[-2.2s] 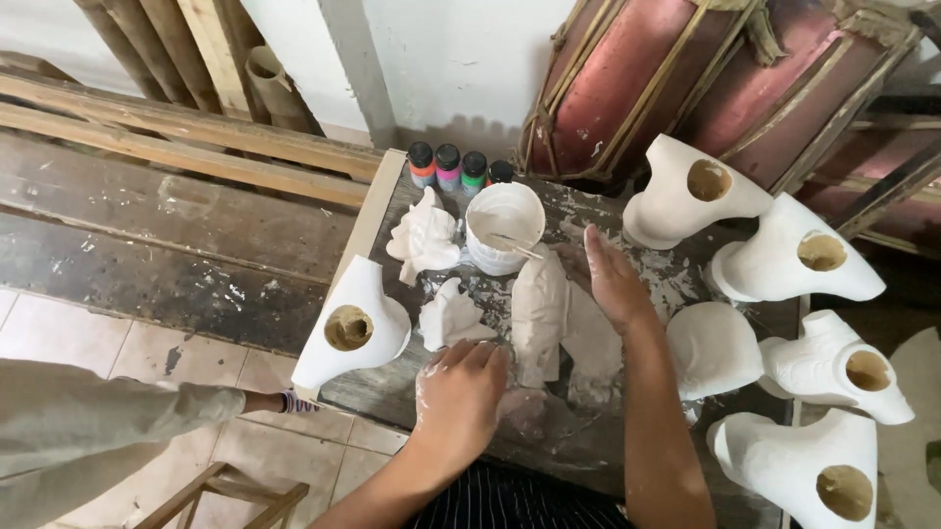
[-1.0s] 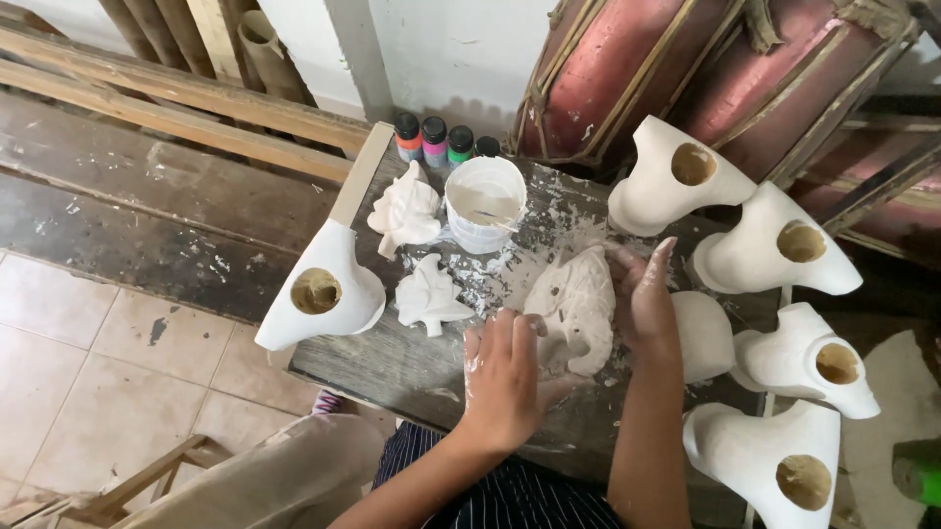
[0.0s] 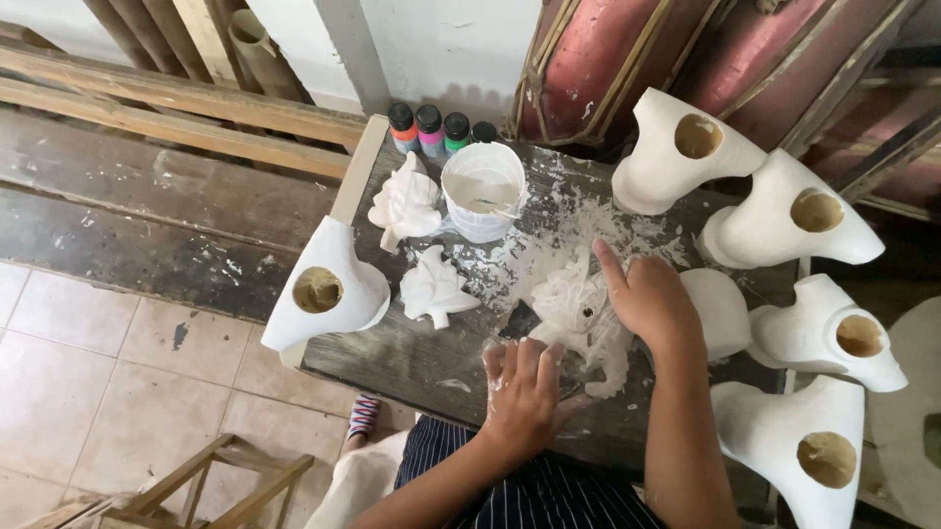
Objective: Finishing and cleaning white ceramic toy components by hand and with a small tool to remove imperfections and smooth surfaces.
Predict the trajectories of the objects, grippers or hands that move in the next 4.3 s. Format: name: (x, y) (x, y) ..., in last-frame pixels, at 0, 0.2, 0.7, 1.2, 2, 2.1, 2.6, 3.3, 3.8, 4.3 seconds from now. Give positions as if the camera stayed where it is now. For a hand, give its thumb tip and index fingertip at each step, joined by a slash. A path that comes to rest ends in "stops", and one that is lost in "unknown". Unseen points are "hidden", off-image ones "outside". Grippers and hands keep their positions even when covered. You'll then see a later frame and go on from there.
left hand: (595, 397)/(557, 350) (591, 402)/(554, 349) (577, 398)/(529, 337) (540, 371)/(513, 333) (528, 372)/(515, 332) (525, 372)/(515, 329) (499, 333)/(497, 321) (520, 357)/(494, 323) (511, 355)/(485, 324) (493, 352)/(500, 340)
right hand: (597, 243)/(635, 309) (597, 242)/(638, 307) (601, 240)/(642, 297) (607, 236)/(647, 293) (604, 233)/(642, 292) (602, 233)/(641, 291) (579, 225)/(626, 280) (573, 212)/(617, 266) (585, 224)/(622, 279) (615, 237)/(613, 231)

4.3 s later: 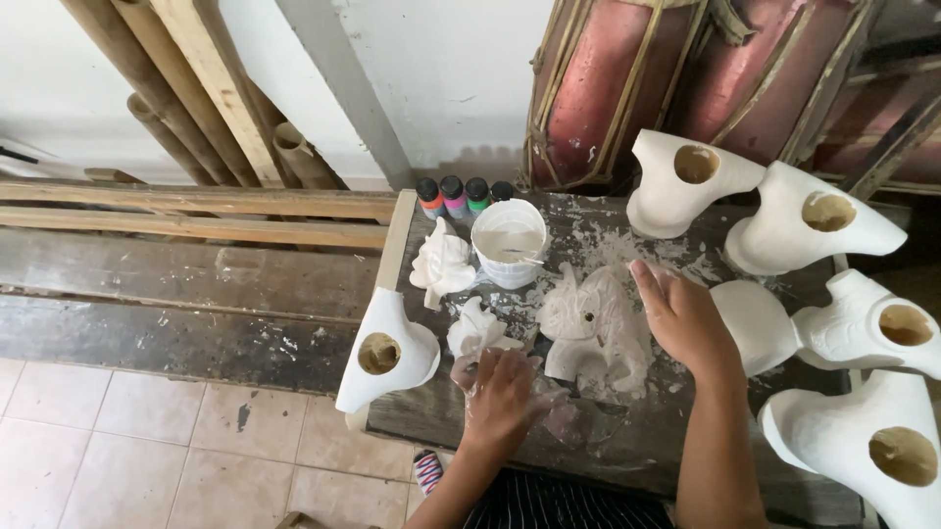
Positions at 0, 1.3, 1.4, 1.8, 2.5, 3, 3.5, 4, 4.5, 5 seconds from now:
thin white-coated brush tool: (522, 254) (522, 254) (522, 254) (522, 254) (522, 254) (522, 254) (513, 233) (539, 211) (650, 299) (641, 312)
left hand: (545, 392)/(549, 378) (533, 381)/(516, 352) (530, 381)/(514, 353) (518, 360)/(506, 337) (513, 298)/(482, 257) (513, 307)/(471, 263) (509, 320)/(469, 278) (516, 335)/(476, 290) (536, 358)/(513, 324) (539, 365)/(518, 334)
right hand: (638, 267)/(637, 261) (571, 269)/(570, 239) (563, 273)/(559, 240) (520, 264)/(517, 242) (541, 228)/(540, 222) (528, 249)/(547, 240) (507, 235)/(510, 225) (579, 188)/(574, 192) (705, 290)/(700, 288) (681, 309)/(677, 305)

